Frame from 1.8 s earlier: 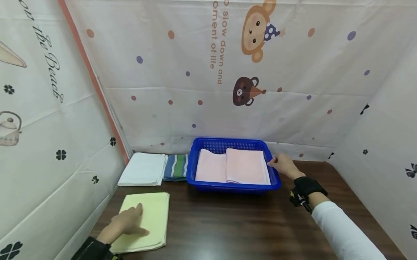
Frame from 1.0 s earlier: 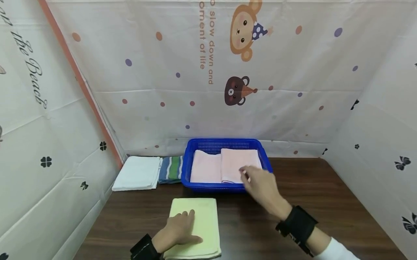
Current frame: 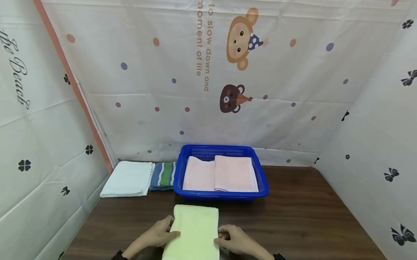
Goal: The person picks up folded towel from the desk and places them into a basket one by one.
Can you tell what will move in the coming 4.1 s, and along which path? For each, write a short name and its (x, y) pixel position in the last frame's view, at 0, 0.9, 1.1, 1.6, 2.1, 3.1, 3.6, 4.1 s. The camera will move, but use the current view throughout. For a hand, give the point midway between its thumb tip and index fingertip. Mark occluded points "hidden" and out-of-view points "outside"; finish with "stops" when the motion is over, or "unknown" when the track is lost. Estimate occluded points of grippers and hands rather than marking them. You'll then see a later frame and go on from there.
yellow folded towel: (194, 234) (198, 235) (199, 234) (198, 218) (204, 163) (202, 173) stops
left hand: (178, 233) (180, 235) (180, 235) (177, 215) (187, 164) (172, 163) unknown
right hand: (216, 243) (216, 234) (215, 234) (219, 218) (218, 163) (229, 174) (261, 176) (260, 177)

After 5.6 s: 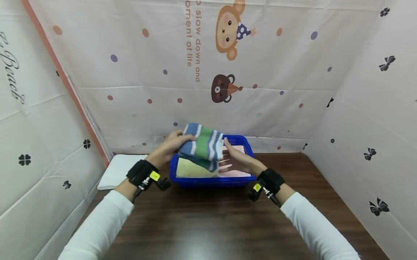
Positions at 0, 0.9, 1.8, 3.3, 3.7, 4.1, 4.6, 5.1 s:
blue and green striped towel: (201, 146) (232, 156) (230, 156) (234, 157) stops
white folded towel: (120, 171) (120, 171) (120, 171) (161, 220) (190, 217) (198, 215) (198, 214) (202, 212)
left hand: (195, 138) (221, 157) (209, 158) (163, 223) (195, 221) (181, 206) (177, 216) (180, 216)
right hand: (220, 146) (244, 154) (245, 158) (247, 164) (237, 189) (224, 216) (216, 215) (217, 208)

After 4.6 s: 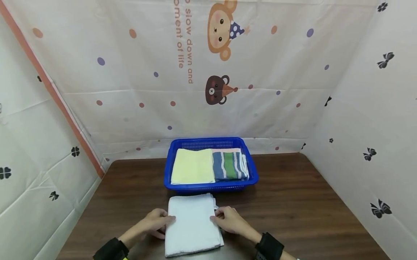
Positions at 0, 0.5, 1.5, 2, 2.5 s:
white folded towel: (193, 224) (197, 222) (195, 219) (191, 155) (192, 163)
left hand: (172, 225) (176, 225) (171, 212) (170, 155) (176, 161)
right hand: (212, 222) (213, 215) (220, 217) (212, 153) (209, 162)

